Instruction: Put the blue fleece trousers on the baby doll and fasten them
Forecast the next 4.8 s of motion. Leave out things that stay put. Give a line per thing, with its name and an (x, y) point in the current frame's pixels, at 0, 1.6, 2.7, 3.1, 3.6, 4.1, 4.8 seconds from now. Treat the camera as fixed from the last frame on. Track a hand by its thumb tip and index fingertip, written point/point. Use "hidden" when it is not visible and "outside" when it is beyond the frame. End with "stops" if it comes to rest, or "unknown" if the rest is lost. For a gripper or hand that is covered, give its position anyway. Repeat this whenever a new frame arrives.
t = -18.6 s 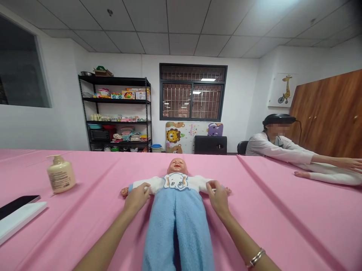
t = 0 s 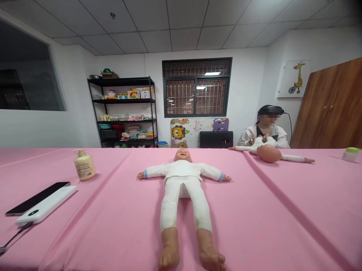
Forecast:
blue fleece trousers: hidden (180, 212) (187, 201) (181, 206) (176, 207) (178, 207) (179, 207)

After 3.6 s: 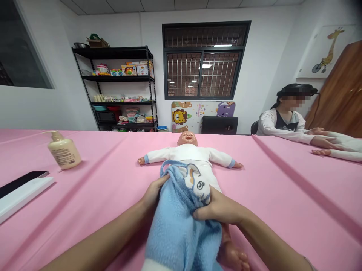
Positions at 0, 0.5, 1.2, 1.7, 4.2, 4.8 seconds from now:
blue fleece trousers: (181, 218) (183, 215) (185, 217) (185, 208) (186, 213) (181, 228)
left hand: (175, 172)/(188, 177) (177, 174)/(181, 176) (184, 188)/(178, 183) (172, 187)/(177, 175) (203, 254)/(202, 256) (175, 195)/(181, 193)
right hand: (197, 215)/(182, 192) (197, 195)/(184, 183) (191, 183)/(186, 174) (194, 182)/(189, 172) (203, 174)/(204, 158) (195, 173)/(183, 169)

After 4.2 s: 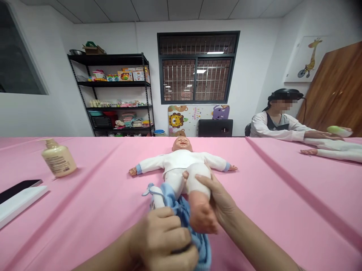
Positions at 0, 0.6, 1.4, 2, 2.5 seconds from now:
blue fleece trousers: (180, 215) (177, 231) (184, 217) (177, 217) (178, 218)
left hand: (195, 252)/(195, 256) (170, 198)/(176, 196) (178, 212)/(178, 194) (173, 196)/(173, 191) (175, 195)/(184, 184)
right hand: (196, 177)/(198, 161) (189, 176)/(178, 173) (196, 179)/(192, 179) (185, 196)/(180, 176) (191, 179)/(185, 178)

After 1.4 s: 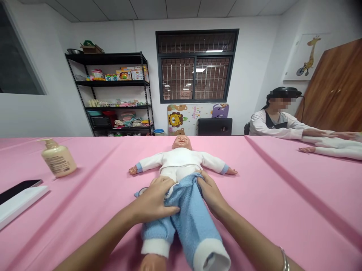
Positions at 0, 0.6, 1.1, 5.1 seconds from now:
blue fleece trousers: (184, 215) (177, 214) (179, 216) (180, 207)
left hand: (178, 210)/(179, 192) (173, 194)/(173, 189) (175, 193)/(184, 182) (161, 167)/(166, 174)
right hand: (196, 177)/(192, 177) (185, 193)/(180, 174) (191, 177)/(185, 176) (200, 170)/(196, 177)

